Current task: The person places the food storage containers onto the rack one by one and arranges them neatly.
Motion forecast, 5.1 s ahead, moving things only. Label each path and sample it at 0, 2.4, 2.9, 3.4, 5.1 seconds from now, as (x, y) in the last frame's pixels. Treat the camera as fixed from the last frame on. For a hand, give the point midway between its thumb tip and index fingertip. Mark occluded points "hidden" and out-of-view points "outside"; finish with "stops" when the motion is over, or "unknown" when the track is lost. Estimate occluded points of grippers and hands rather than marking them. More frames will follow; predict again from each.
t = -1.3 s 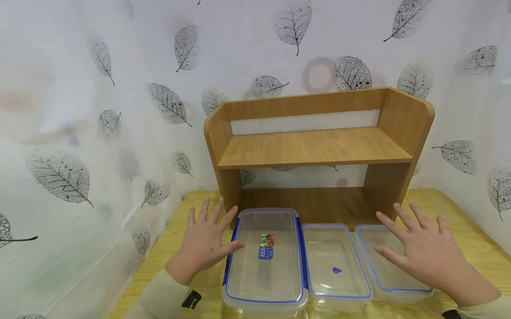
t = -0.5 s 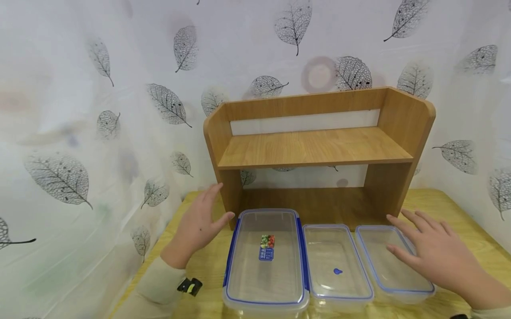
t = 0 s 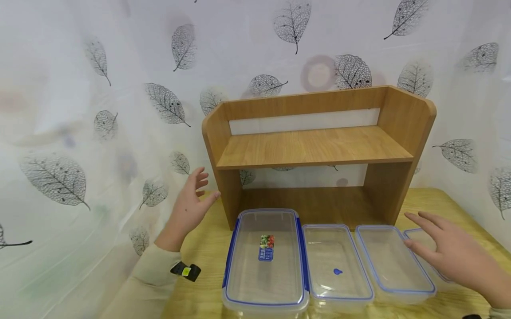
small clear container with blue-rimmed lid: (428, 254) (428, 254) (437, 257) (442, 259) hidden
left hand: (210, 179) (210, 152) stops

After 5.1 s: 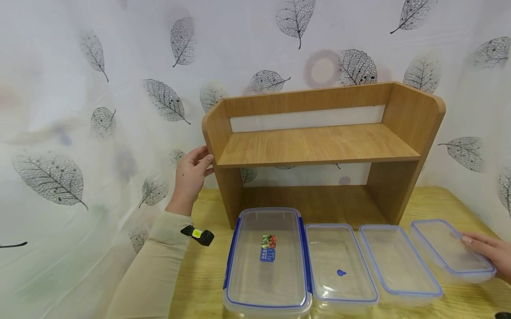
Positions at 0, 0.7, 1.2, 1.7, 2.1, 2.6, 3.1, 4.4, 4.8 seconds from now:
small clear container with blue-rimmed lid: hidden hidden (439, 235) (430, 229) (422, 222) (413, 197) (405, 182) (386, 156) (376, 149)

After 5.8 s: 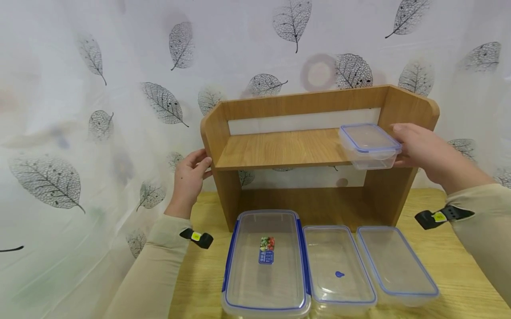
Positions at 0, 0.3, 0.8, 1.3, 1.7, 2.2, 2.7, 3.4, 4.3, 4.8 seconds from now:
small clear container with blue-rimmed lid: (370, 145) (370, 146) (370, 146) (370, 146) (370, 146) (369, 145) (366, 142) (363, 140) (358, 135) (356, 134)
right hand: (393, 125) (398, 130) (396, 149) (380, 176) (374, 187) (366, 186) (361, 182) (357, 177) (348, 171) (346, 170)

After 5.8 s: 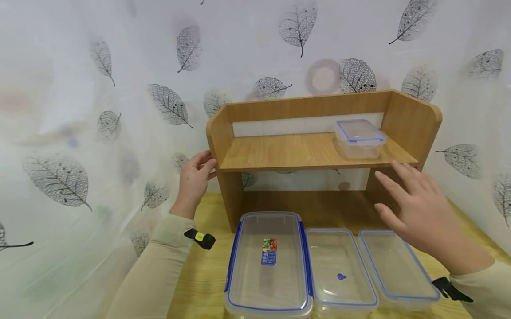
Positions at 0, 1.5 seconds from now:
right hand: (377, 189) (413, 225)

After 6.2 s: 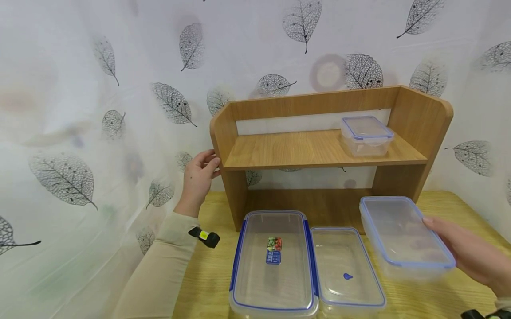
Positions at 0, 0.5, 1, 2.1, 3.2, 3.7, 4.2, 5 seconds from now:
medium clear container with blue-rimmed lid: hidden hidden (374, 208) (318, 160) (296, 140) stops

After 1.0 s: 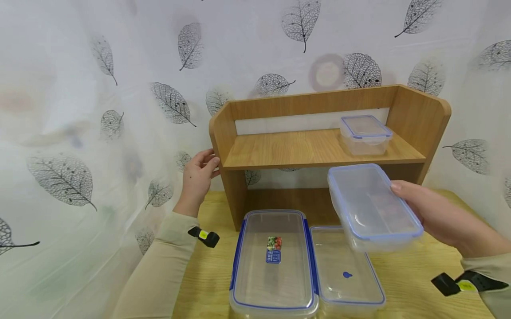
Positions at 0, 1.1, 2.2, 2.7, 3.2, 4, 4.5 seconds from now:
medium clear container with blue-rimmed lid: (373, 206) (317, 160) (295, 140) stops
right hand: (388, 192) (334, 141) (312, 124) (311, 124) (317, 132) (301, 177) (294, 187)

